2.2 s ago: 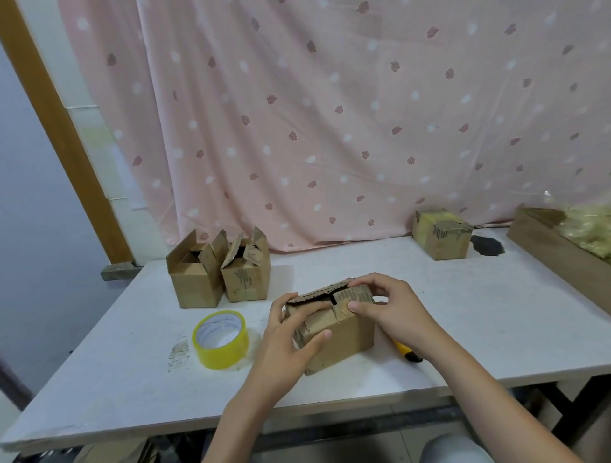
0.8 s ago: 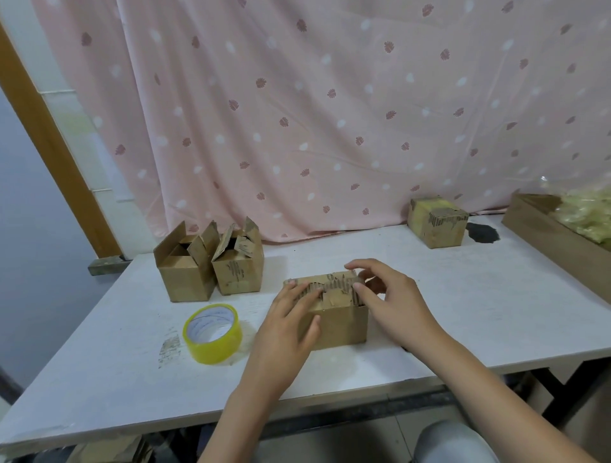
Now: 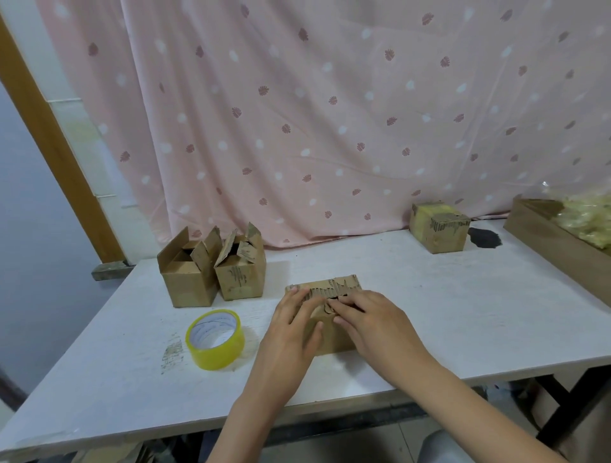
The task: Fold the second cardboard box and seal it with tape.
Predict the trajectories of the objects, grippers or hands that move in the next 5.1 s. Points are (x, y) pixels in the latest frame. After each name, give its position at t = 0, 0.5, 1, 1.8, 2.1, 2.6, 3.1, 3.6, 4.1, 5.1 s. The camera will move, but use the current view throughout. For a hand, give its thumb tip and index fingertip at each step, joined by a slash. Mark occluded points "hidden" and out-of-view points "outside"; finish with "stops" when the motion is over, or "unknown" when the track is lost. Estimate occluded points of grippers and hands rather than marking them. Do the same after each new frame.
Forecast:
yellow roll of packing tape: (215, 340) (215, 340) (215, 340) (215, 340) (215, 340) (215, 340) (218, 339) (253, 329) (260, 354) (318, 358)
left hand: (320, 322)/(325, 297) (319, 322)/(321, 308) (314, 339)/(310, 306) (323, 323)/(322, 298) (322, 329)/(321, 299) (298, 316)/(293, 274) (219, 354)/(218, 354) (260, 335)/(258, 334) (273, 334)/(270, 335) (290, 290)/(314, 255)
right hand: (339, 323)/(334, 307) (341, 319)/(336, 298) (347, 340)/(343, 303) (338, 301)/(343, 278) (336, 291)/(332, 271) (315, 309)/(317, 276) (299, 301)/(296, 277) (263, 322)/(265, 299) (282, 321)/(278, 323) (332, 316)/(329, 320)

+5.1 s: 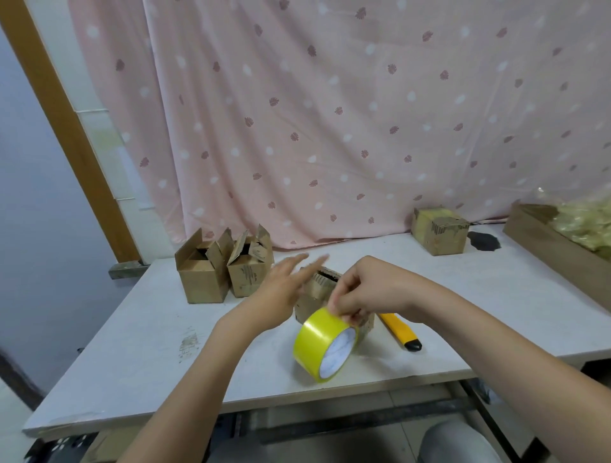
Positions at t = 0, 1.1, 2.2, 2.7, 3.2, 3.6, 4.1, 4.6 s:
small brown cardboard box: (329, 302) (337, 309) stops
yellow roll of packing tape: (326, 345) (288, 303) (299, 312) (300, 311) (295, 307) (294, 308) (294, 311) (294, 304)
left hand: (298, 286)/(321, 254) (299, 266)/(271, 295) (306, 274)/(290, 298) (307, 279)/(293, 296) (312, 273)/(331, 276) (321, 277)/(324, 288) (324, 279)/(306, 297) (315, 282)/(312, 275)
right hand: (338, 308)/(336, 312) (341, 265)/(341, 266) (350, 270)/(352, 272) (349, 274)/(349, 279) (348, 275)/(352, 271) (348, 280)/(352, 283) (338, 289)/(337, 283) (322, 316)/(322, 275)

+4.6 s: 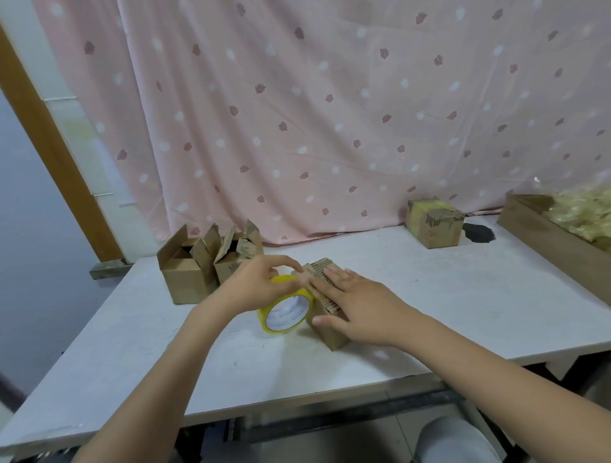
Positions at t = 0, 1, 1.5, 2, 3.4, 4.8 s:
yellow roll of packing tape: (284, 305) (274, 317) (282, 321) (280, 319) (275, 315) (275, 326)
yellow utility knife: (394, 320) (394, 320) (392, 322) (391, 323) (317, 293) (306, 293)
left hand: (306, 280)/(304, 273) (266, 303)/(296, 288) (279, 304)/(303, 290) (282, 302)/(303, 286) (288, 305)/(286, 286) (296, 291)/(294, 296)
right hand: (315, 317)/(313, 272) (316, 313)/(326, 311) (326, 280)/(327, 290) (378, 315)/(381, 303) (325, 281)/(315, 280) (314, 280)/(317, 284)

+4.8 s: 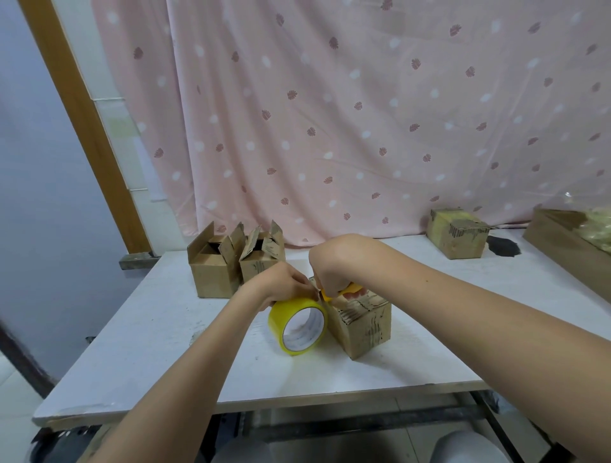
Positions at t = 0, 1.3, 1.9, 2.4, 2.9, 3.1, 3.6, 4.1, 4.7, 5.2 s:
small brown cardboard box: (354, 317) (354, 317) (354, 317) (356, 318) (353, 319) (357, 318) (359, 314) (362, 314) (369, 314) (369, 314)
yellow roll of packing tape: (297, 325) (301, 325) (302, 328) (302, 327) (289, 322) (267, 321) (287, 328) (302, 326) (313, 325) (317, 308)
yellow utility knife: (344, 290) (403, 272) (408, 312) hidden hidden hidden hidden hidden hidden (418, 323)
left hand: (319, 292)/(317, 297) (319, 292)/(321, 299) (325, 302)/(316, 308) (327, 301)/(313, 307) (322, 302)/(301, 297) (299, 302)/(282, 294) (301, 291)/(301, 296) (314, 285)/(316, 291) (327, 285)/(329, 290) (334, 277)/(323, 279)
right hand: (339, 282)/(343, 286) (394, 255)/(374, 249) (395, 312)/(397, 291) (325, 279)/(322, 263) (332, 290)/(329, 269) (336, 289)/(334, 269) (327, 296)/(334, 270) (332, 273)/(345, 252) (337, 294)/(337, 302) (349, 279)/(350, 291)

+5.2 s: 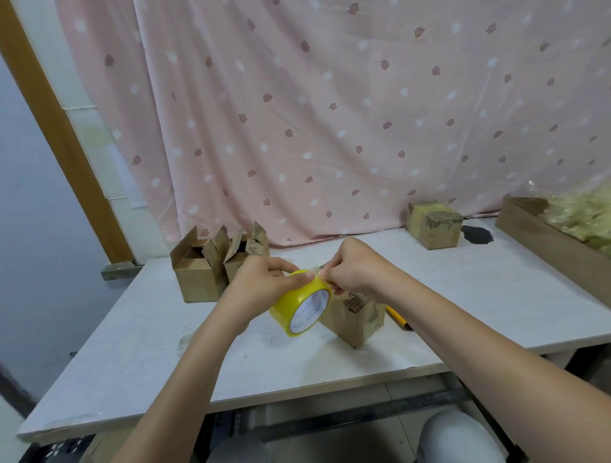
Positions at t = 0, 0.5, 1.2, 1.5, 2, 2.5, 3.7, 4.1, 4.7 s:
yellow roll of packing tape: (301, 303) (295, 294) (305, 289) (310, 293) (304, 297) (300, 308) (302, 318) (302, 320) (306, 324)
left hand: (315, 271)/(305, 274) (317, 293)/(304, 264) (309, 276)/(302, 253) (320, 281)/(310, 256) (321, 292)/(312, 266) (315, 287)/(318, 278) (321, 289)/(328, 288) (323, 292)/(330, 290) (323, 296)/(338, 288)
right hand: (330, 274)/(332, 284) (333, 262)/(333, 272) (330, 252)/(333, 252) (338, 259)/(343, 262) (346, 261)/(350, 265) (351, 254)/(357, 256) (348, 265)/(365, 267) (350, 270)/(368, 265) (351, 276)/(355, 283)

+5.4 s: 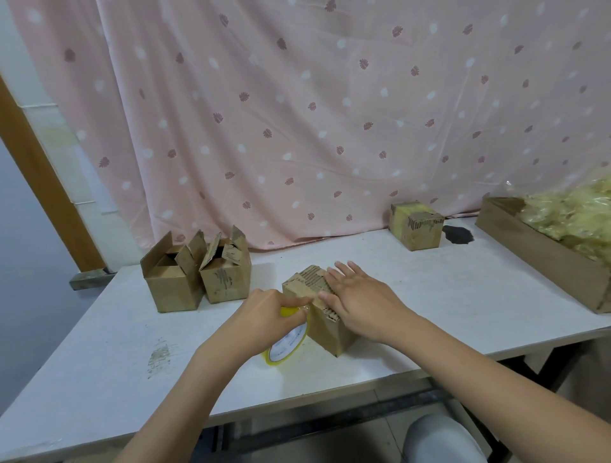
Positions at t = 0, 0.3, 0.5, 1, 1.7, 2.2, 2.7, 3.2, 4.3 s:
small brown cardboard box: (327, 311) (325, 312) (326, 312) (322, 312) (327, 312) (325, 315) (328, 316) (320, 320) (330, 326)
yellow roll of packing tape: (284, 335) (288, 337) (288, 336) (284, 335) (285, 339) (282, 341) (274, 321) (249, 329) (271, 312)
left hand: (303, 305)/(316, 295) (307, 307)/(315, 293) (302, 315)/(306, 299) (295, 321)/(300, 304) (299, 319)/(305, 297) (297, 322)/(302, 304) (284, 308)/(290, 288) (261, 315)/(279, 300) (283, 291)/(319, 296)
right hand: (322, 290)/(326, 270) (311, 309)/(313, 277) (313, 307)/(307, 281) (314, 308)/(308, 286) (316, 289)/(325, 294) (298, 302)/(318, 283) (309, 289)/(330, 280) (316, 287)/(337, 295) (322, 288)/(319, 284)

